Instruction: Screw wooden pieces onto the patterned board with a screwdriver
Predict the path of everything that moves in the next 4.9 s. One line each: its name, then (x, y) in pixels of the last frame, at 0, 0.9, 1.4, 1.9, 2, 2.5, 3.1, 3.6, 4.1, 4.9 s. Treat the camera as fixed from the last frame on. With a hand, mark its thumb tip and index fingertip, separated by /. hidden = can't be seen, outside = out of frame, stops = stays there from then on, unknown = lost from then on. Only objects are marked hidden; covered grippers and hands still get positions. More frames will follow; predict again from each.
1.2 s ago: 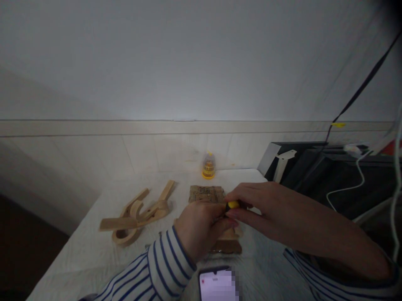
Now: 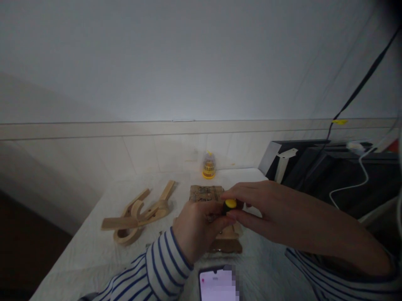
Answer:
right hand: (231, 215)/(227, 216) (229, 211)/(230, 217) (230, 209)/(228, 210) (231, 211)/(221, 212) (230, 211)/(221, 213) (228, 212)/(225, 214) (227, 212)/(229, 213) (231, 210)/(221, 205) (230, 211)/(223, 214) (229, 211)/(228, 214)

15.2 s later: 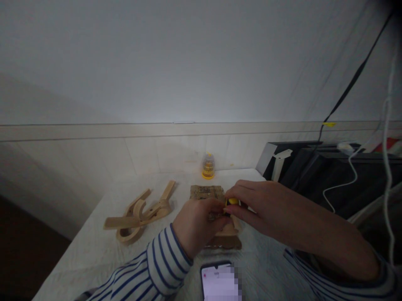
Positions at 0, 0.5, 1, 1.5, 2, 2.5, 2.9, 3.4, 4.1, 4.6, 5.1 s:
right hand: (229, 209)/(233, 210) (233, 209)/(226, 213) (229, 207)/(229, 212) (227, 209)/(232, 211) (227, 211)/(227, 206) (233, 208)/(225, 213) (230, 208)/(230, 211) (227, 208)/(232, 211) (235, 211)/(225, 214) (232, 209)/(228, 213) (229, 208)/(230, 212)

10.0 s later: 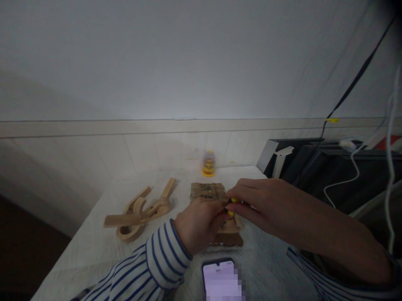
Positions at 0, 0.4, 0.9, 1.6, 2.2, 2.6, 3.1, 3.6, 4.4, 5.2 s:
left hand: (228, 215)/(236, 220) (232, 216)/(233, 212) (228, 216)/(232, 216) (228, 215)/(235, 217) (228, 217)/(230, 215) (229, 216)/(235, 217) (231, 216)/(236, 209) (229, 217)/(234, 214) (230, 216)/(234, 216) (229, 215)/(233, 218)
right hand: (232, 206)/(236, 210) (230, 207)/(233, 209) (238, 208)/(229, 210) (233, 206)/(236, 210) (237, 212)/(229, 212) (235, 208)/(235, 211) (232, 207)/(234, 209) (236, 210)/(228, 212) (230, 206)/(235, 210) (233, 206)/(230, 211)

